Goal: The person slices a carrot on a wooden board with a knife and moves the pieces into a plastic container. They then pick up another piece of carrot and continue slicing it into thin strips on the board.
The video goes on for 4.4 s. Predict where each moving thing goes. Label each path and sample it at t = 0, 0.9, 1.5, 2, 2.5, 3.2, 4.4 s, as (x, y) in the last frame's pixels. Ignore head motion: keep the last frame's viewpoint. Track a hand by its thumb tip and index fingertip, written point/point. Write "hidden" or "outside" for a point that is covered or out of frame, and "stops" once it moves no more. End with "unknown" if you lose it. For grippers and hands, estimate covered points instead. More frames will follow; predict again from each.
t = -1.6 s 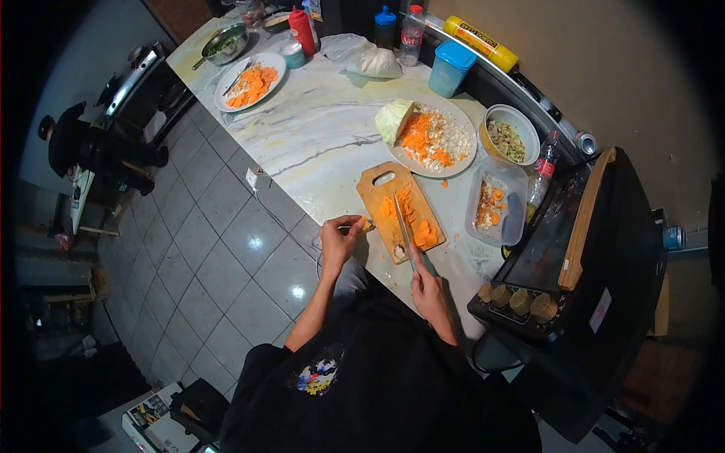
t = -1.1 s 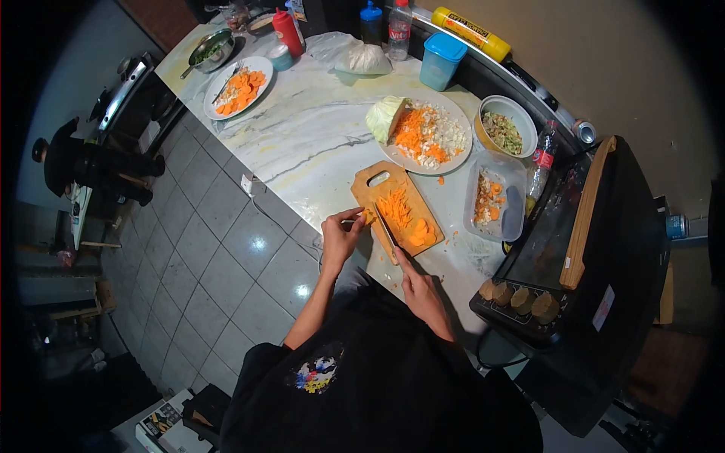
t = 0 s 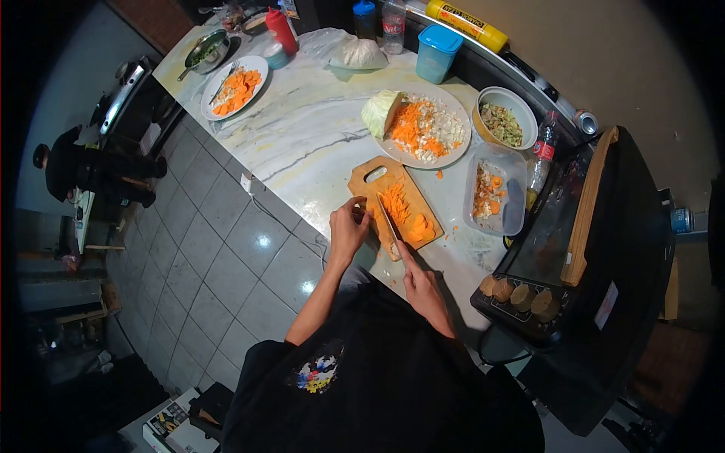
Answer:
right hand: (408, 274)/(403, 242) (403, 281)/(399, 244) (403, 288)/(398, 249) (406, 286)/(403, 249) (404, 285)/(401, 248) (403, 292)/(399, 252) (404, 280)/(399, 243)

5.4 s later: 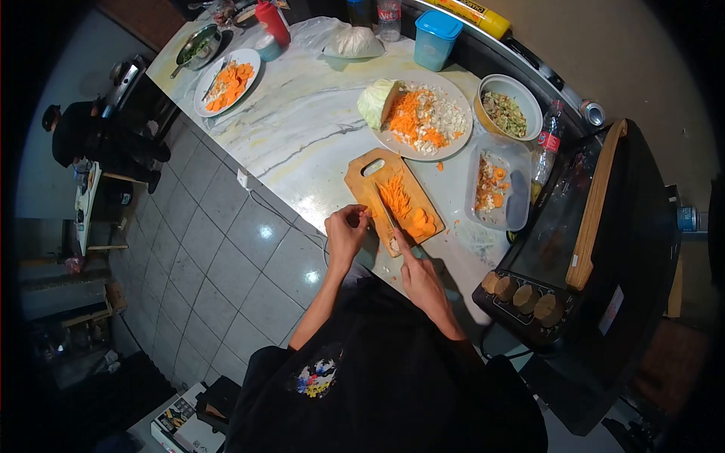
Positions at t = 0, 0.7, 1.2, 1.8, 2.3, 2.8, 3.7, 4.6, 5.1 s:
kitchen knife: (390, 215) (383, 228) (383, 228) (388, 214) (388, 225) (384, 219) (380, 227) stops
right hand: (407, 266)/(401, 228) (401, 286)/(397, 248) (402, 290)/(396, 248) (408, 266)/(399, 228) (407, 283)/(402, 245) (400, 274)/(398, 236) (397, 286)/(393, 244) (400, 282)/(397, 241) (397, 287)/(394, 246)

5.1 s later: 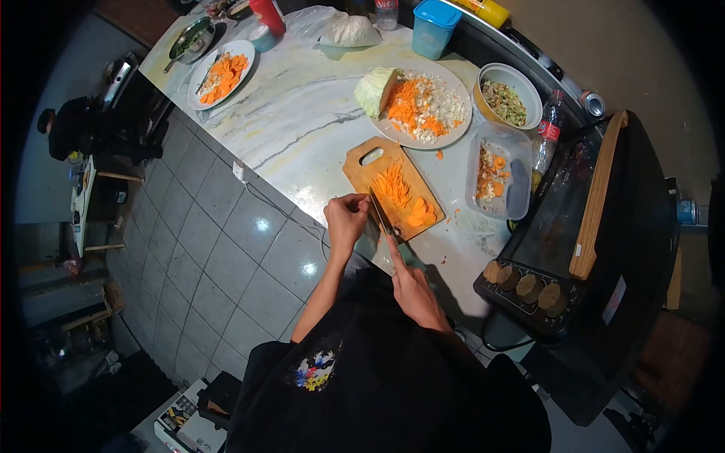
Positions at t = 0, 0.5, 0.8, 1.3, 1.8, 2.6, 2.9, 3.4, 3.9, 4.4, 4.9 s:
kitchen knife: (382, 216) (379, 209) (376, 203) (383, 214) (379, 215) (391, 206) (398, 203) (413, 200) (406, 240) (363, 218) (374, 211)
carrot slice: hidden hidden hidden hidden hidden hidden hidden hidden hidden (377, 150) (358, 177)
left hand: (366, 198)/(363, 196) (366, 197)/(364, 194) (365, 199)/(362, 194) (365, 199)/(362, 197) (365, 200)/(363, 198) (367, 205)/(364, 197) (369, 196)/(367, 187) (391, 206)/(403, 198) (412, 204)/(420, 199) (379, 152)/(388, 151) (356, 178)/(358, 175)
right hand: (398, 278)/(395, 236) (394, 271)/(390, 226) (402, 258)/(390, 218) (399, 271)/(397, 231) (392, 275)/(391, 233) (405, 260)/(403, 220) (408, 261)/(408, 223) (385, 256)/(409, 223) (350, 275)/(386, 262) (333, 269)/(361, 243) (354, 265)/(372, 238)

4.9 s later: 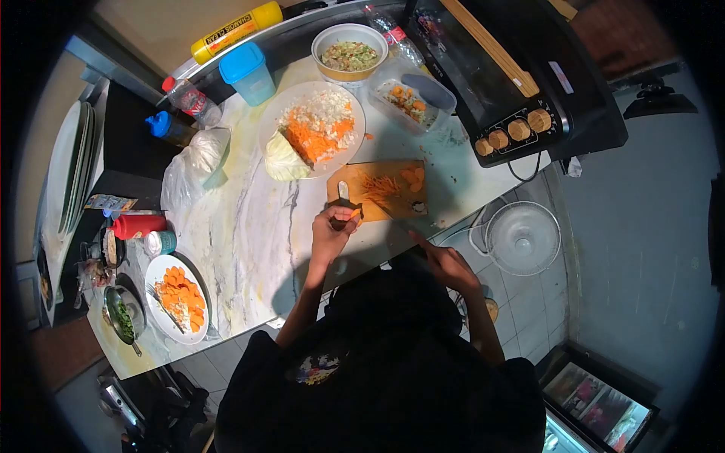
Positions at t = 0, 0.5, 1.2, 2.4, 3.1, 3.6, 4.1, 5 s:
kitchen knife: (393, 216) (391, 221) (386, 223) (384, 232) (374, 215) (383, 212) (386, 230) (381, 227)
right hand: (429, 254)/(417, 229) (431, 261)/(415, 236) (417, 272)/(404, 238) (410, 285)/(400, 248) (401, 274)/(388, 234) (409, 264)/(398, 228) (412, 282)/(402, 247) (404, 282)/(397, 245)

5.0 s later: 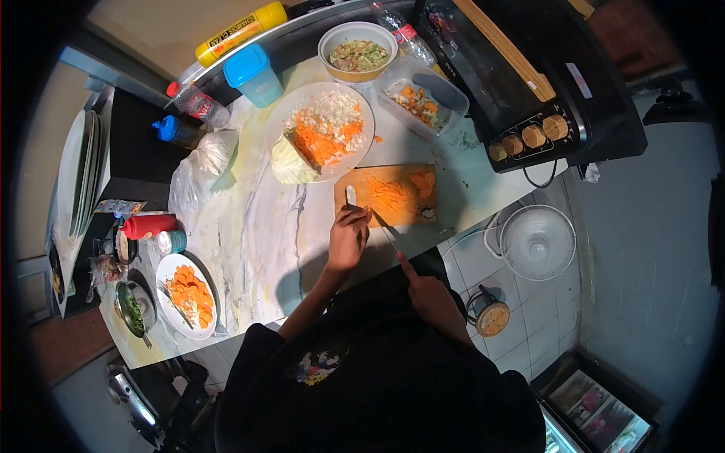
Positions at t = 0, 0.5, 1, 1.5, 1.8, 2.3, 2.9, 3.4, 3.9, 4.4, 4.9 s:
kitchen knife: (387, 233) (386, 233) (378, 224) (387, 237) (382, 225) (387, 222) (398, 224) (399, 217) (397, 222) (396, 225) (390, 223)
left hand: (364, 229)/(370, 216) (363, 230)/(371, 214) (363, 232)/(370, 216) (364, 227)/(370, 214) (365, 228)/(372, 217) (365, 226)/(369, 216) (370, 227)/(370, 214) (376, 227)/(372, 215) stops
right hand: (409, 290)/(403, 252) (409, 295)/(400, 254) (398, 283)/(389, 244) (412, 298)/(402, 259) (402, 280)/(395, 245) (413, 272)/(402, 241) (435, 268)/(418, 235) (443, 253)/(420, 224) (439, 264)/(416, 232) (440, 267)/(417, 237) (433, 267)/(410, 232)

